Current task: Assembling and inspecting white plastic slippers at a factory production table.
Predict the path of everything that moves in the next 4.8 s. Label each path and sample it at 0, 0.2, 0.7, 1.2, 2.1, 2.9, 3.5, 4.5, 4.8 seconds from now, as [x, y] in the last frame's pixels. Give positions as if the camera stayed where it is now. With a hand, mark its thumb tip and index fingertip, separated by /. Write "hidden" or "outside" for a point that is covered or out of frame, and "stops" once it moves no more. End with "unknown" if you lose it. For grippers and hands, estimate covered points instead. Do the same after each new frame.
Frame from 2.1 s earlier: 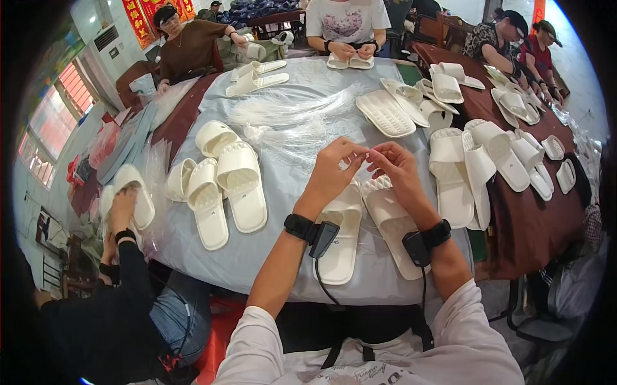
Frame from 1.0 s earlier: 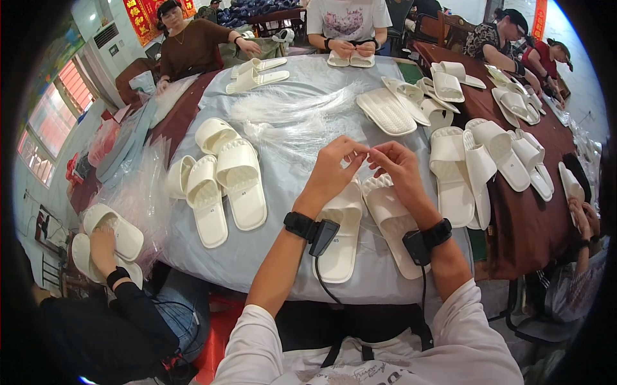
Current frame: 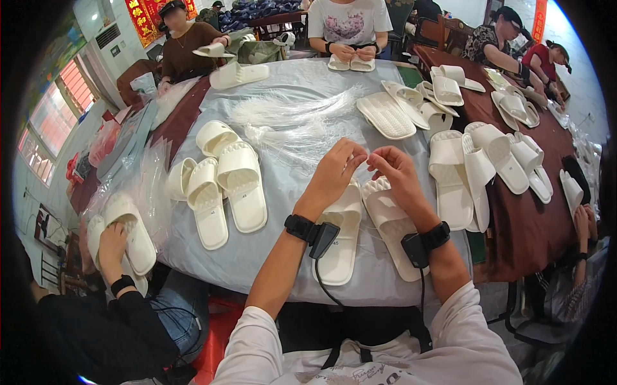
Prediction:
thin clear plastic tie: [367, 158] [368, 158] [366, 159] [367, 160] [367, 164] [370, 172] [374, 177] [370, 174] [369, 174]
left hand: [367, 158]/[364, 155] [366, 157]/[363, 156] [367, 157]/[362, 157] [367, 158]/[362, 158] [365, 162]/[360, 161] [369, 174]/[369, 165] [373, 180]/[368, 176] [364, 173]/[365, 182] [364, 175]/[365, 185]
right hand: [372, 157]/[370, 158] [374, 157]/[370, 157] [373, 158]/[369, 157] [374, 160]/[370, 160] [375, 157]/[370, 160] [376, 171]/[373, 173] [379, 176]/[381, 176] [372, 176]/[376, 177] [370, 179]/[375, 175]

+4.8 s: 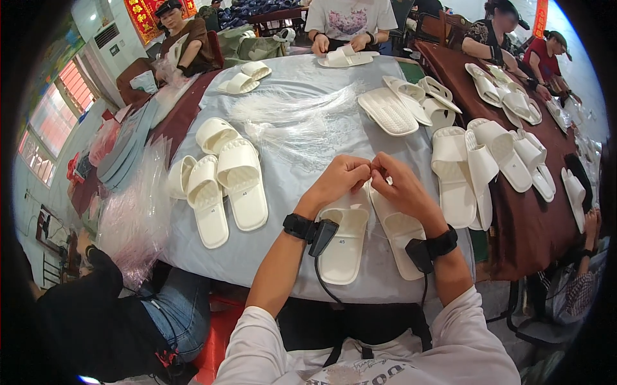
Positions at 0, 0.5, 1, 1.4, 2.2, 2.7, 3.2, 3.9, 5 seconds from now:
white plastic slipper: [343, 233] [343, 233] [343, 233] [343, 233] [332, 219] [325, 224] [203, 164] [194, 180] [204, 193]
white plastic slipper: [401, 227] [401, 227] [401, 227] [401, 227] [385, 245] [372, 245] [247, 189] [245, 184] [245, 184]
white plastic slipper: [454, 176] [454, 176] [454, 176] [454, 176] [454, 176] [454, 176] [454, 176] [454, 176] [441, 189]
thin metal hook needle: hidden hidden hidden hidden hidden [385, 173] [395, 164] [428, 147] hidden
left hand: [366, 172]/[367, 182] [372, 180]/[369, 178] [371, 171]/[368, 171] [354, 180]/[351, 170] [357, 214]/[359, 187] [354, 225]/[353, 197] [220, 166]/[216, 148] [219, 174]/[201, 147] [481, 173]/[476, 126]
right hand: [372, 176]/[378, 172] [377, 174]/[378, 179] [386, 163]/[385, 169] [410, 142]/[408, 149] [403, 147]/[401, 156] [378, 159]/[379, 169] [390, 149]/[389, 157] [421, 135]/[420, 139] [387, 148]/[390, 150]

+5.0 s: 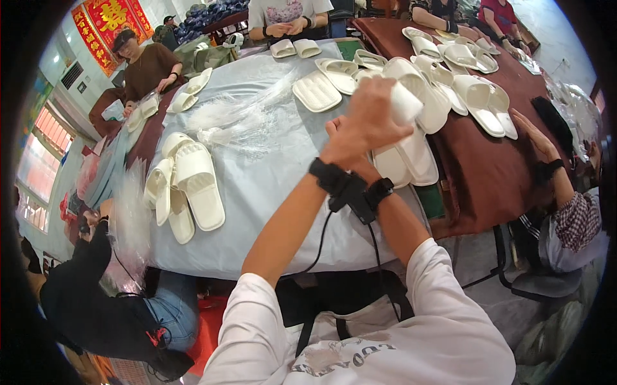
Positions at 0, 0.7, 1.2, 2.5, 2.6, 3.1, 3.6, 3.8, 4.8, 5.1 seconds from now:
white plastic slipper: [410, 125] [265, 70] [255, 109] [285, 209] [285, 208] [283, 210] [286, 215] stops
white plastic slipper: [388, 154] [341, 114] [303, 128] [315, 178] [316, 184] [315, 191] [307, 203] stops
thin clear plastic tie: hidden hidden hidden hidden hidden hidden hidden hidden [252, 146] [257, 160]
left hand: [409, 128]/[393, 83] [228, 77]/[241, 70] [227, 118]/[242, 107] [273, 181]/[281, 166] [275, 166]/[282, 165] [269, 168]/[269, 165] [272, 165]/[270, 160] [269, 153]/[265, 150] [248, 139]/[253, 139] [254, 158]/[259, 154]
right hand: [324, 127]/[329, 128] [327, 121]/[305, 117] [303, 175]/[285, 160] [320, 182]/[332, 182] [322, 194]/[334, 194] [316, 164]/[328, 154] [303, 155]/[314, 150] [289, 154]/[295, 147] [369, 63]/[348, 70] [365, 76]/[340, 86]

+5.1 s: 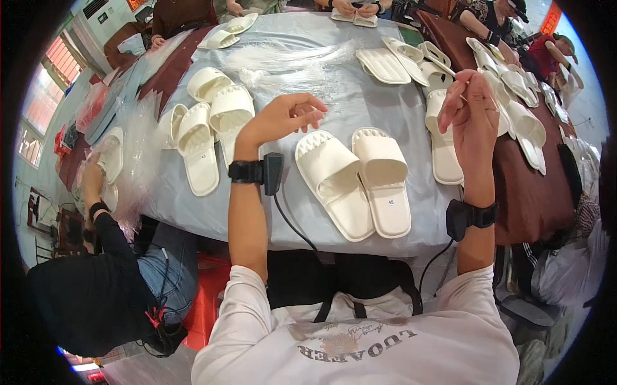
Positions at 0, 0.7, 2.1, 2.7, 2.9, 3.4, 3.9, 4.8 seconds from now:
thin clear plastic tie: [320, 117] [323, 187] [328, 162] [316, 140] [321, 139] [319, 139] [363, 120] [373, 131]
thin metal hook needle: [461, 96] [490, 118] [364, 181] [359, 185] [342, 176] hidden hidden hidden
left hand: [319, 114]/[322, 112] [319, 160]/[336, 180] [312, 137]/[307, 138] [314, 137]/[316, 139] [319, 137]/[320, 140] [318, 136]/[319, 132] [354, 121]/[356, 110] [374, 131]/[371, 139]
right hand: [484, 81]/[458, 78] [512, 114]/[494, 111] [377, 189]/[380, 202] [360, 204]/[372, 211] [345, 188]/[357, 196] [339, 181]/[348, 186] [401, 169]/[395, 163] [379, 163]/[380, 167]

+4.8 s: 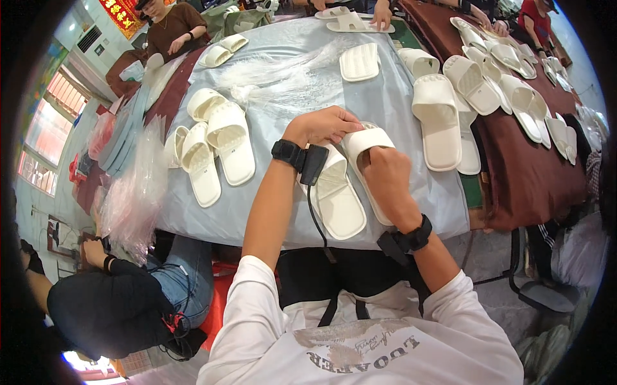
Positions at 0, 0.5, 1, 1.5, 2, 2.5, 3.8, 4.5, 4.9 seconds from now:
thin clear plastic tie: [362, 127] [363, 126] [361, 128] [344, 103] [339, 90] [342, 93] [341, 105] [349, 102] [351, 100]
left hand: [362, 127]/[360, 135] [363, 125]/[361, 134] [360, 129]/[360, 131] [340, 101]/[341, 100] [328, 91]/[338, 85] [332, 100]/[336, 89] [339, 109]/[338, 103] [349, 100]/[347, 99] [347, 100]/[344, 97]
right hand: [370, 158]/[372, 161] [368, 155]/[372, 160] [364, 154]/[370, 161] [366, 125]/[370, 116] [352, 95]/[346, 94] [356, 99]/[348, 95] [349, 108]/[342, 105] [351, 108]/[344, 101] [355, 99]/[347, 98]

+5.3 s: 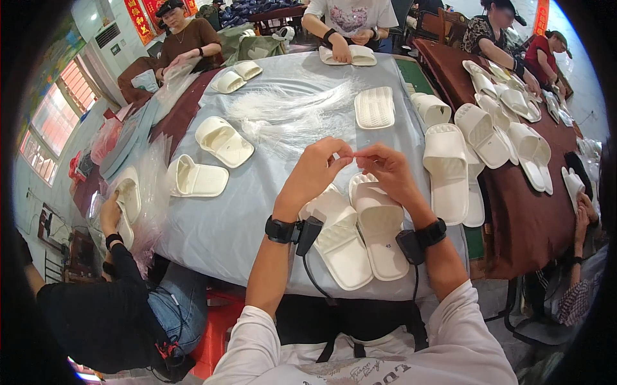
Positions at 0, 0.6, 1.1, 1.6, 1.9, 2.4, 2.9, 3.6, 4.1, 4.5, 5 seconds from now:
white plastic slipper: [339, 238] [339, 238] [339, 238] [339, 238] [329, 203] [320, 231] stops
white plastic slipper: [379, 227] [379, 227] [379, 227] [379, 227] [365, 216] [367, 230] stops
thin clear plastic tie: [353, 157] [356, 158] [360, 153] [372, 155] [362, 159] [352, 157] [356, 160] [357, 161] [360, 161] stops
left hand: [351, 159]/[349, 154] [353, 158]/[351, 155] [359, 153]/[357, 153] [356, 147]/[356, 146] [359, 167]/[352, 153] [338, 158]/[332, 158] [356, 153]/[355, 156] [356, 158]/[353, 161] [360, 165]/[352, 164] [365, 169]/[361, 164] [363, 164]/[358, 162]
right hand: [361, 161]/[359, 157] [362, 158]/[359, 156] [366, 154]/[361, 153] [392, 137]/[389, 136] [374, 143]/[372, 144] [368, 155]/[369, 154] [358, 160]/[354, 157] [360, 161]/[358, 160] [359, 163]/[358, 164] [360, 162]/[357, 164] [364, 157]/[362, 159]

